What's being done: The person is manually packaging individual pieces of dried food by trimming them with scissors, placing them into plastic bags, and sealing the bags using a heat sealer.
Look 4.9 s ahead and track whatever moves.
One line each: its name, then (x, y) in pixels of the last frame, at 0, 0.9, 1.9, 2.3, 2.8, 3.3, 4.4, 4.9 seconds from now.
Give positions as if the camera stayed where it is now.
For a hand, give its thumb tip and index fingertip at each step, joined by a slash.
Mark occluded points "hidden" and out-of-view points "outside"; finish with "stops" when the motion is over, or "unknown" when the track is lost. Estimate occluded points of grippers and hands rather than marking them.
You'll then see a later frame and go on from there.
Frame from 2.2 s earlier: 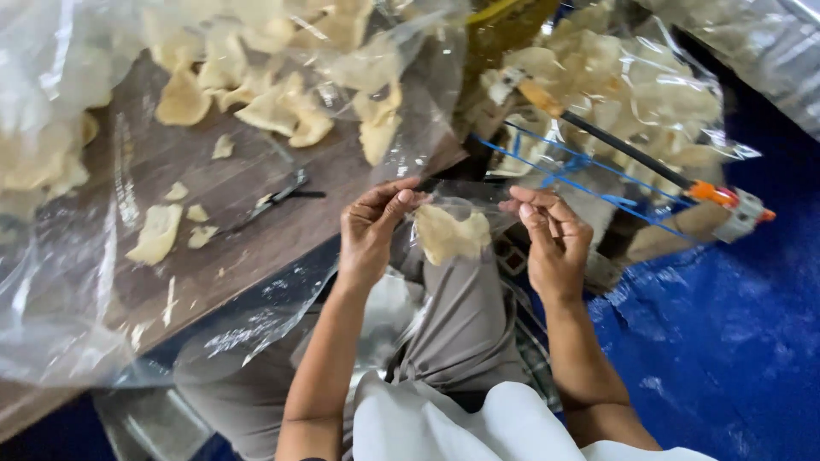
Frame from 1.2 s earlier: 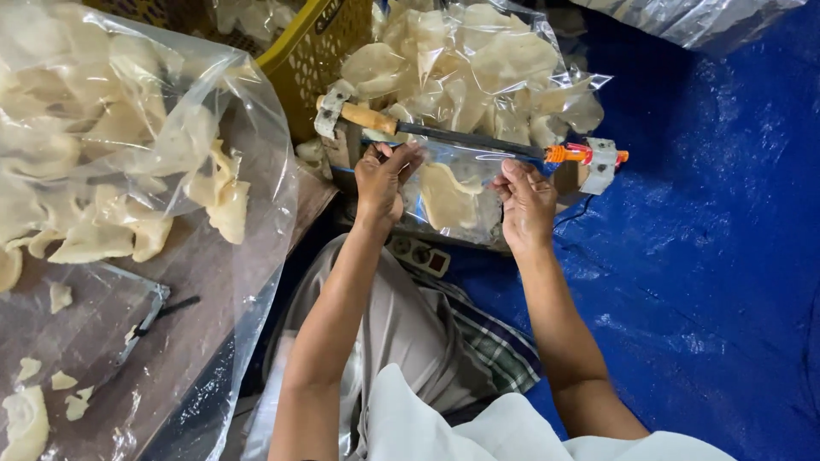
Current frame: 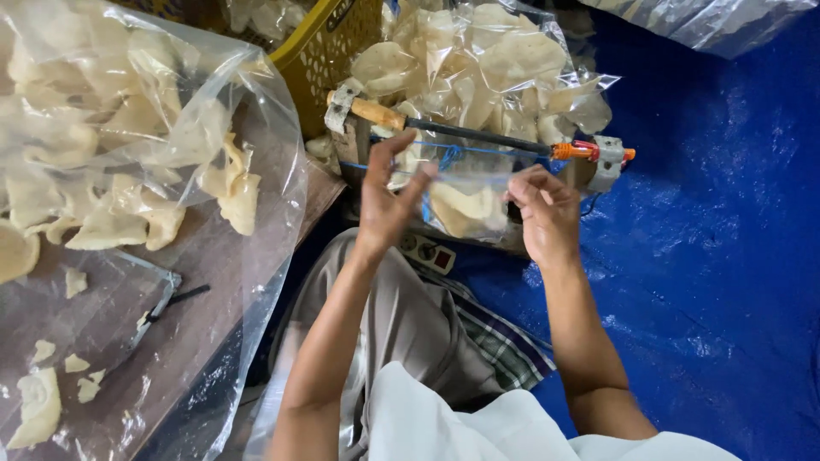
small clear bag filled with crackers: (469, 205) (431, 261) hidden hidden hidden hidden hidden hidden
small clear plastic bag: hidden hidden hidden (330, 362) (320, 366) (292, 406) (228, 458) (217, 426)
metal tongs: (156, 297) (156, 297) (156, 297) (156, 297) (156, 297) (156, 297) (226, 260) (191, 187)
pale white cracker: (109, 228) (109, 228) (109, 228) (109, 228) (109, 228) (109, 228) (109, 228) (95, 213)
left hand: (438, 173)/(422, 148) (382, 235)/(383, 225) (168, 372)/(165, 347) (186, 379)/(192, 358) (311, 331)/(307, 326) (281, 393)/(283, 384) outside (172, 440)/(175, 433)
right hand: (510, 184)/(514, 186) (477, 217)/(461, 188) (318, 296)/(318, 287) (327, 315)/(332, 310) (318, 329)/(322, 324) (257, 393)/(270, 386) (239, 273)/(224, 240) (204, 208)/(191, 188)

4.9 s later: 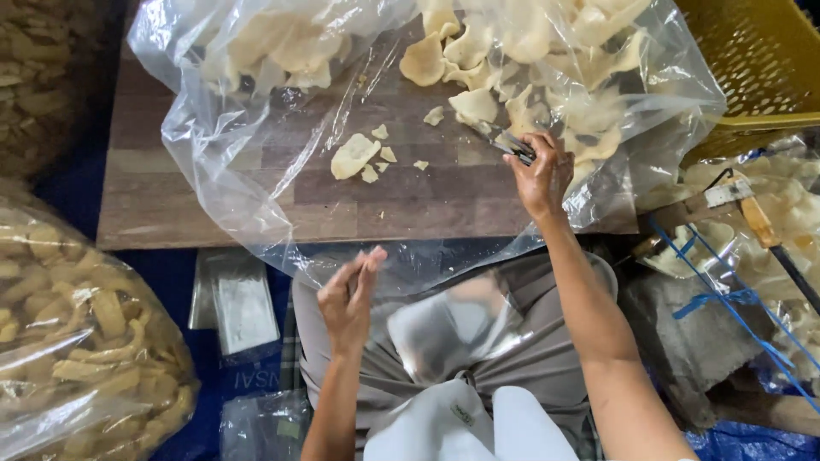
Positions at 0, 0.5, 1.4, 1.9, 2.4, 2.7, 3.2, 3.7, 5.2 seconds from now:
small clear plastic bag: (400, 284) (431, 226) (447, 238) (435, 245) (452, 246) (445, 219) (385, 225) (402, 212) (467, 224)
metal tongs: (506, 141) (522, 164) (494, 215) (477, 213) (487, 226) (500, 139) (458, 69) (480, 99) (535, 176)
pale white cracker: (474, 106) (482, 136) (451, 227) (441, 223) (449, 240) (437, 228) (384, 227) (394, 213) (464, 250)
round yellowish cracker: (423, 60) (423, 60) (423, 60) (423, 60) (423, 60) (423, 60) (423, 60) (423, 78) (472, 215)
left hand: (376, 262)/(378, 260) (410, 197)/(411, 205) (452, 199)/(453, 188) (426, 210)/(412, 213) (452, 195)/(452, 216) (383, 189)/(401, 212) (351, 217)/(380, 191) (397, 231)/(392, 182) (459, 244)/(458, 192)
right hand: (503, 160)/(516, 143) (539, 182)/(532, 173) (526, 221)/(514, 210) (504, 220)/(497, 211) (511, 233)/(500, 214) (517, 172)/(517, 126) (468, 82)/(464, 66) (508, 91)/(507, 86) (577, 182)/(572, 160)

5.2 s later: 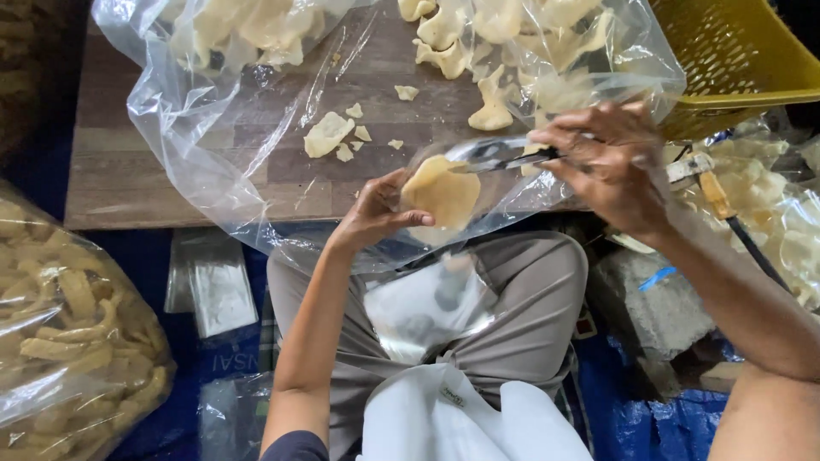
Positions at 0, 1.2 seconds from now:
small clear plastic bag: (438, 202) (454, 208)
pale white cracker: (433, 228) (454, 238)
round yellowish cracker: (441, 192) (454, 205)
left hand: (430, 223)/(430, 170) (417, 191)/(425, 166)
right hand: (546, 159)/(541, 137) (482, 182)/(477, 182)

